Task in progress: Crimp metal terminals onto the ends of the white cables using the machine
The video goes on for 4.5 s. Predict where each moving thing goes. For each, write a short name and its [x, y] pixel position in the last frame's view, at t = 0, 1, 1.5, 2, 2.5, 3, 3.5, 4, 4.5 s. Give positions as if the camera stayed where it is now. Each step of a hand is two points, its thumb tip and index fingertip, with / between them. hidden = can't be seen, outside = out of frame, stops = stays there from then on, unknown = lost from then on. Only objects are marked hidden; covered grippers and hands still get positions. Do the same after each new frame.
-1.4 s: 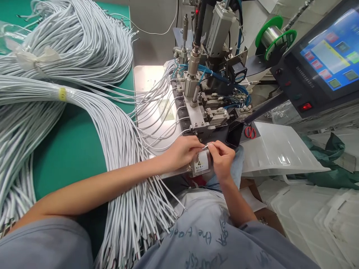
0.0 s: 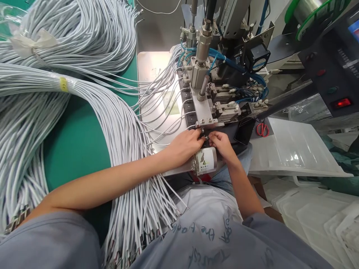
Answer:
white cable: [204, 136] [180, 123] stops
white cable: hidden [166, 194] [176, 192] [209, 147] [210, 144] [207, 145] [208, 140] [206, 137] [206, 136]
left hand: [197, 144]/[199, 142] [208, 164]/[201, 166] [218, 172]/[214, 169] [209, 145]/[213, 147] [206, 143]/[209, 146] [203, 141]/[199, 148] [203, 142]/[206, 144] [196, 142]/[201, 141] [197, 142]/[202, 139]
right hand: [207, 135]/[209, 140] [174, 184]/[168, 180] [183, 179]/[173, 175] [212, 143]/[213, 140] [212, 143]/[208, 146] [211, 143]/[210, 152] [211, 137]/[207, 143] [209, 137]/[209, 140] [210, 135]/[208, 137]

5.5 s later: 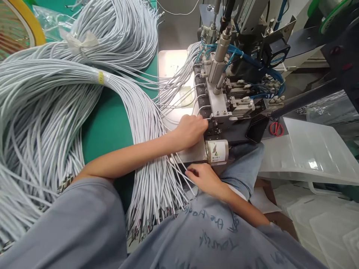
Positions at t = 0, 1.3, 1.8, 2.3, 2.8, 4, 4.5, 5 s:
white cable: [207, 119] [196, 114] stops
white cable: [182, 164] [227, 143] [199, 146] [199, 150] [227, 138] [223, 134] [222, 130] [218, 130]
left hand: [204, 127]/[200, 129] [218, 136]/[216, 138] [162, 103]/[166, 102] [166, 75]/[168, 76] [225, 141]/[226, 145] [216, 134]/[218, 137] [213, 135]/[214, 137] [208, 136]/[215, 133]
right hand: [188, 172]/[188, 178] [232, 142]/[229, 143] [231, 144]/[226, 144] [228, 145]/[224, 147] [230, 138]/[225, 139] [225, 134]/[223, 141] [226, 130]/[222, 133] [222, 128]/[221, 131]

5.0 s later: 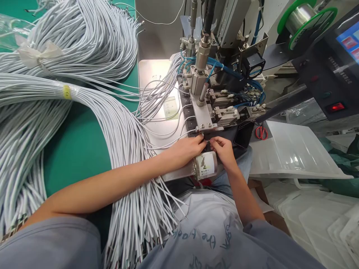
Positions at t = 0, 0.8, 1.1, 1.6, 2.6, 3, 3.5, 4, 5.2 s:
white cable: [206, 142] [206, 141] [201, 143] [196, 136] [179, 126] [179, 126] [179, 126] [179, 126] hidden
white cable: hidden hidden hidden [165, 187] [212, 154] [212, 161] [203, 161] [211, 154] [216, 155]
left hand: [196, 149]/[203, 145] [195, 148]/[201, 145] [187, 147]/[186, 152] [186, 150]/[189, 152] [208, 151]/[209, 154] [210, 159]/[215, 160] [212, 161]/[217, 160] [212, 155]/[215, 156] [201, 155]/[207, 161]
right hand: [209, 140]/[209, 143] [208, 140]/[210, 146] [216, 141]/[215, 147] [173, 192]/[172, 196] [217, 152]/[217, 149] [216, 155]/[216, 158] [212, 157]/[217, 157] [215, 151]/[211, 152] [215, 154]/[215, 161]

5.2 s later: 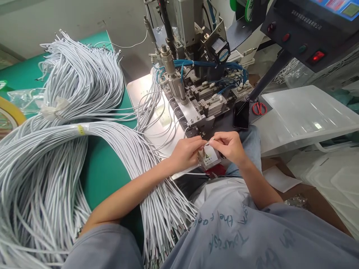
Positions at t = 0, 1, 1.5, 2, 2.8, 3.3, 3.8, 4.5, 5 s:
white cable: [208, 143] [203, 140] [201, 133] [199, 132] [196, 137] [183, 133] [175, 123] stops
white cable: [190, 173] [190, 173] [190, 173] [190, 173] [190, 173] [187, 177] [204, 173] [202, 134] [200, 132]
left hand: [197, 147]/[204, 151] [203, 142]/[204, 147] [193, 142]/[198, 138] [193, 144]/[203, 134] [188, 144]/[188, 147] [185, 142]/[187, 142] [206, 155]/[200, 159] [197, 137]/[203, 138] [195, 137]/[202, 137]
right hand: [208, 142]/[211, 148] [206, 136]/[206, 143] [204, 132]/[204, 135] [204, 132]/[205, 135] [205, 129]/[208, 134] [197, 176]/[194, 177] [202, 164]/[205, 171] [207, 131]/[202, 131] [199, 135]/[199, 134]

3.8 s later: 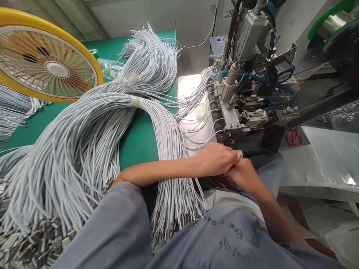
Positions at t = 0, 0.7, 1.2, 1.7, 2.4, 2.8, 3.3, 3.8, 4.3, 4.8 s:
white cable: [225, 174] [240, 138] [238, 135] [237, 137] [237, 138] [235, 138] [236, 137] [234, 138] stops
left hand: [236, 158]/[227, 160] [235, 139]/[238, 142] [232, 138]/[237, 141] [231, 138]/[234, 141] [234, 140]/[234, 144] [226, 139]/[229, 141] [221, 142]/[229, 138] [220, 143]/[232, 139] [221, 144]/[231, 140] [222, 144]/[229, 141]
right hand: [225, 165]/[226, 174] [248, 136]/[242, 135] [238, 137]/[236, 137] [238, 137]/[236, 140] [237, 137]/[233, 137] [237, 137]/[234, 142] [241, 137]/[237, 137] [236, 138]/[235, 141] stops

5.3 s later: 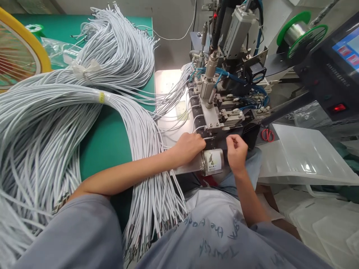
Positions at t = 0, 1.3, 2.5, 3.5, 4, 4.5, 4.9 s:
white cable: [208, 138] [195, 123] [195, 123] [195, 123] [195, 123] hidden hidden
white cable: hidden [219, 141] [217, 143] [216, 136] [214, 137] [201, 131] [194, 124]
white cable: hidden hidden hidden hidden hidden [178, 183] [193, 177]
left hand: [196, 142]/[197, 145] [214, 142]/[216, 144] [210, 144]/[212, 147] [206, 144]/[211, 141] [204, 146]/[209, 142] [193, 139]/[196, 138] [213, 154]/[214, 150]
right hand: [227, 139]/[224, 143] [219, 139]/[216, 140] [218, 140]/[216, 144] [216, 138]/[216, 141] [214, 135]/[217, 142] [217, 156]/[214, 162] [196, 177]/[194, 182]

